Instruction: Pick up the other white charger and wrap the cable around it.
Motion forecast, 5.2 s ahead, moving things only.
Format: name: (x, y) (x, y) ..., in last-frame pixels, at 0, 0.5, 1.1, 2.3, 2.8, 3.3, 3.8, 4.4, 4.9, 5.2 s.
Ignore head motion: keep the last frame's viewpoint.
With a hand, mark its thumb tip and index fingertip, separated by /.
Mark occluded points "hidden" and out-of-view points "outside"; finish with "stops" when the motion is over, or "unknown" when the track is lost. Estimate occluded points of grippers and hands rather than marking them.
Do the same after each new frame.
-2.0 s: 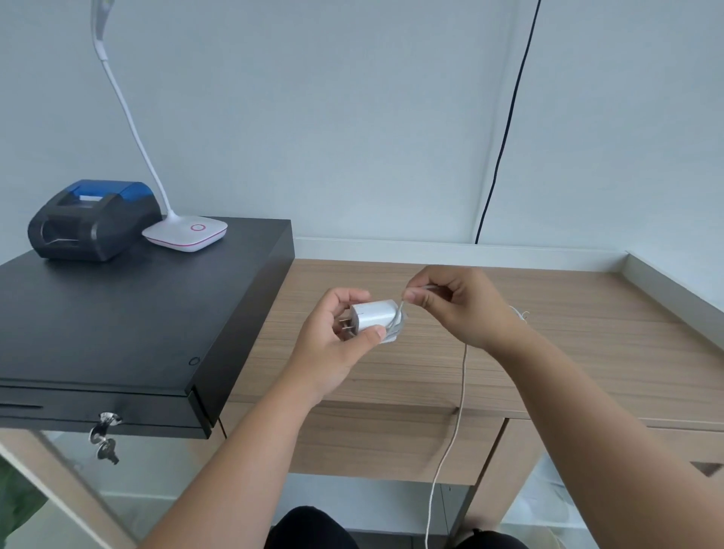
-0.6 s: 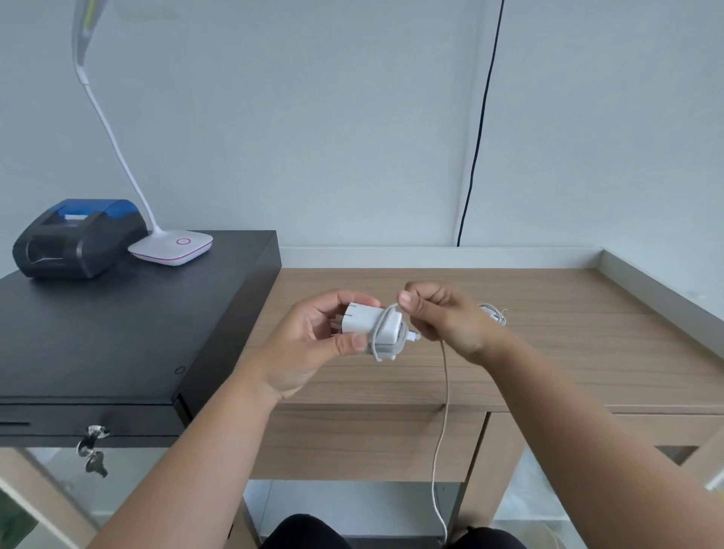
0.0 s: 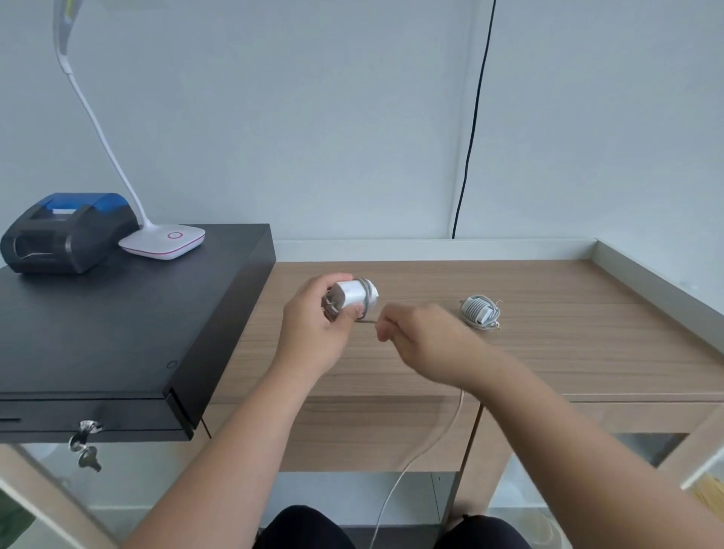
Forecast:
white charger with grey-white cable: (353, 298) (385, 322) (371, 308) (384, 316) (392, 345) (399, 313) (394, 336) (397, 328) (382, 334) (399, 363)
left hand: (357, 305)/(353, 281) (389, 331)/(391, 302) (373, 310)/(368, 286) (385, 318)/(374, 293) (390, 344)/(399, 312) (386, 308)/(387, 291) (389, 335)/(388, 304) (386, 334)/(389, 306) (380, 334)/(373, 307) (395, 361)/(399, 331)
right hand: (385, 325)/(382, 336) (398, 283)/(408, 307) (383, 344)/(387, 363) (390, 360)/(385, 367) (404, 320)/(418, 329) (398, 340)/(402, 355) (415, 320)/(421, 341) (400, 331)/(397, 353) (387, 361)/(385, 374) (405, 328)/(416, 338)

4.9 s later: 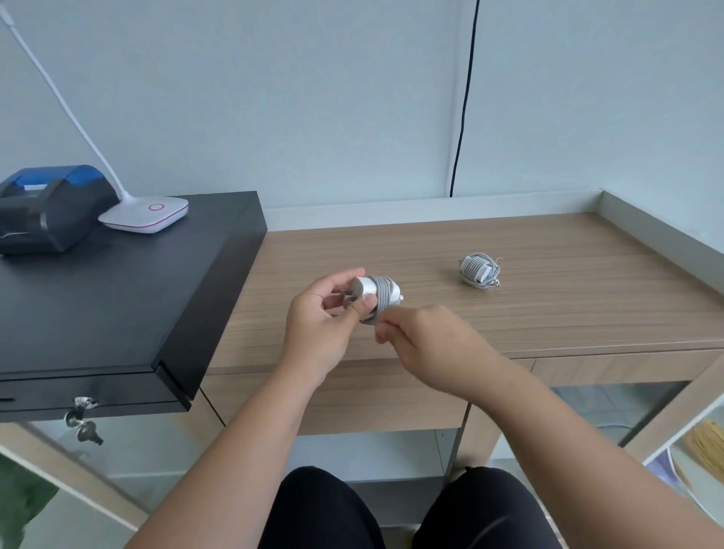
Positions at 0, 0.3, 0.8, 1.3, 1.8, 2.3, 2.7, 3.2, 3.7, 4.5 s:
white charger with grey-white cable: (376, 297) (394, 324) (397, 290) (383, 293) (378, 307) (379, 310) (367, 320) (378, 330) (365, 333) (385, 332)
left hand: (373, 296)/(364, 269) (389, 322)/(392, 292) (386, 292)/(381, 265) (375, 296)/(368, 267) (375, 306)/(382, 273) (360, 284)/(373, 287) (371, 305)/(371, 289) (376, 327)/(377, 293) (361, 321)/(369, 303) (397, 339)/(387, 301)
right hand: (381, 324)/(380, 336) (399, 288)/(410, 298) (393, 313)/(390, 331) (391, 318)/(389, 328) (395, 293)/(397, 293) (399, 297)/(398, 302) (404, 311)/(395, 308) (416, 316)/(400, 305) (401, 314)/(393, 301) (415, 325)/(449, 305)

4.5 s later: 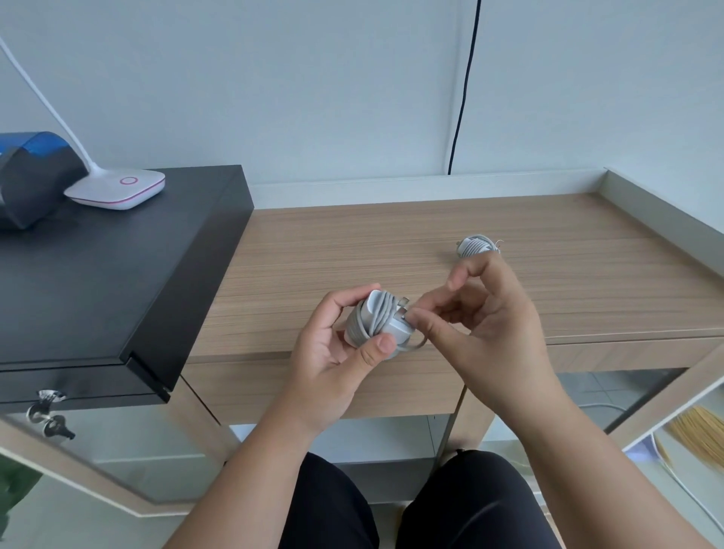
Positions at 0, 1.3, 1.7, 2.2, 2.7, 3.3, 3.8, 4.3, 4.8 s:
white charger with grey-white cable: (379, 323) (394, 337) (392, 331) (394, 335) (399, 342) (409, 369) (414, 368) (397, 339) (413, 341)
left hand: (392, 331)/(382, 288) (409, 341)/(401, 311) (401, 334)/(385, 302) (407, 342)/(376, 294) (413, 355)/(396, 308) (425, 367)/(426, 327) (432, 394)/(432, 328) (415, 368)/(394, 296) (427, 361)/(407, 304)
right hand: (411, 314)/(450, 293) (426, 319)/(477, 304) (426, 330)/(423, 324) (428, 334)/(424, 324) (431, 332)/(430, 332) (412, 342)/(402, 333) (422, 299)/(422, 306) (439, 279)/(440, 285) (444, 305)/(454, 304)

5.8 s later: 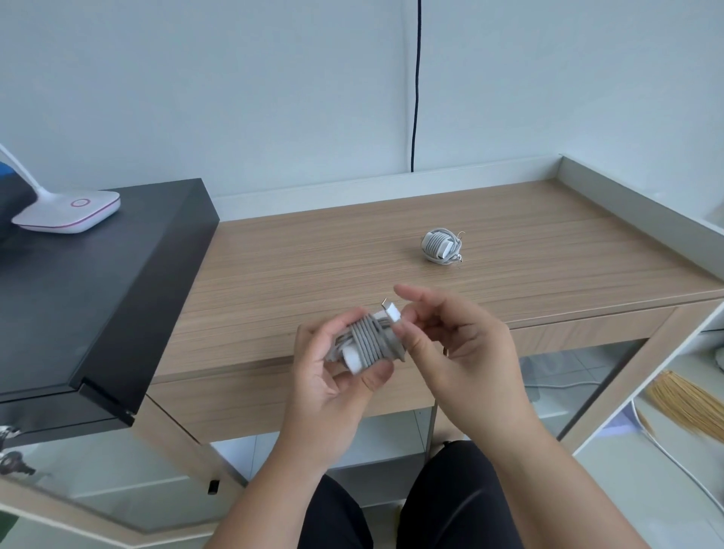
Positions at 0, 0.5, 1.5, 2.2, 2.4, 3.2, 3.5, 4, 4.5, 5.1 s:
white charger with grey-white cable: (369, 342) (345, 332) (340, 325) (342, 339) (337, 335) (347, 331) (342, 325) stops
left hand: (396, 362)/(368, 312) (378, 348)/(351, 299) (362, 352)/(322, 299) (358, 367)/(329, 312) (352, 361)/(320, 309) (364, 358)/(327, 310) (362, 351)/(316, 312) (329, 331)/(319, 306) (314, 320)/(333, 301) (317, 316)/(350, 297)
right hand: (396, 326)/(395, 291) (373, 339)/(383, 319) (382, 306)/(369, 303) (372, 325)/(377, 294) (379, 332)/(377, 291) (384, 330)/(374, 316) (384, 333)/(376, 315) (371, 339)/(373, 311) (363, 335)/(365, 316) (346, 340)/(366, 310)

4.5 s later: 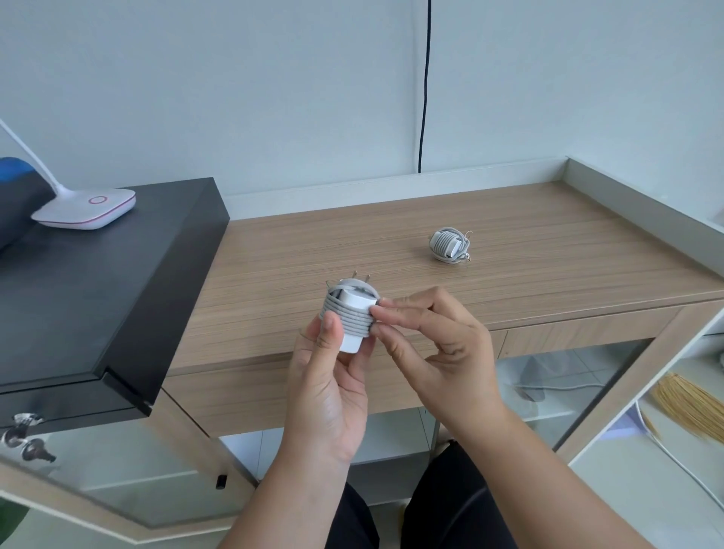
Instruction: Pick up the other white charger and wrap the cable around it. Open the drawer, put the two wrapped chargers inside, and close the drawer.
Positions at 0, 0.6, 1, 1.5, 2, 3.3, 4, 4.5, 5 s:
white charger with grey-white cable: (351, 314) (354, 316) (356, 322) (350, 297) (348, 286) (344, 278) stops
wooden drawer with white interior: (310, 387) (310, 387) (310, 387) (310, 387) (310, 387) (310, 387) (310, 387) (322, 388) (319, 415)
left hand: (332, 312)/(347, 296) (336, 307)/(364, 292) (330, 317)/(371, 304) (367, 309)/(330, 276) (361, 324)/(338, 253) (334, 270)/(325, 241) (297, 380)/(222, 391) (284, 391)/(246, 424) (281, 426)/(222, 397)
right hand: (377, 328)/(379, 309) (360, 333)/(381, 303) (362, 339)/(378, 304) (353, 331)/(367, 274) (356, 312)/(358, 271) (358, 299)/(358, 259) (358, 298)/(357, 260) (360, 298)/(356, 263) (384, 286)/(363, 252)

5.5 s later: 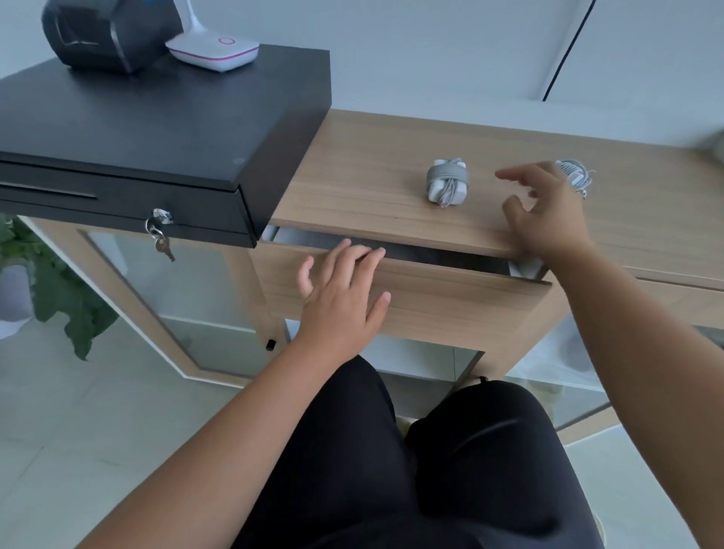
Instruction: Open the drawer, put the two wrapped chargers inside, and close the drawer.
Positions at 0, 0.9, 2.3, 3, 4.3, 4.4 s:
white charger with grey-white cable: (447, 182) (447, 182) (420, 240) (395, 309) (394, 327) (394, 327)
small white charger with coiled cable: (571, 178) (561, 179) (508, 239) (464, 314) (468, 341) (468, 341)
wooden drawer with white interior: (396, 300) (386, 349) (379, 367) stops
left hand: (383, 292)/(376, 254) (423, 323)/(418, 323) (438, 279)/(435, 227) (393, 332)/(404, 301) (425, 316)/(420, 283) (428, 300)/(422, 273)
right hand: (513, 201)/(497, 176) (547, 195)/(552, 161) (490, 257)/(490, 215) (465, 333)/(443, 302) (456, 330)/(455, 292) (465, 321)/(464, 288)

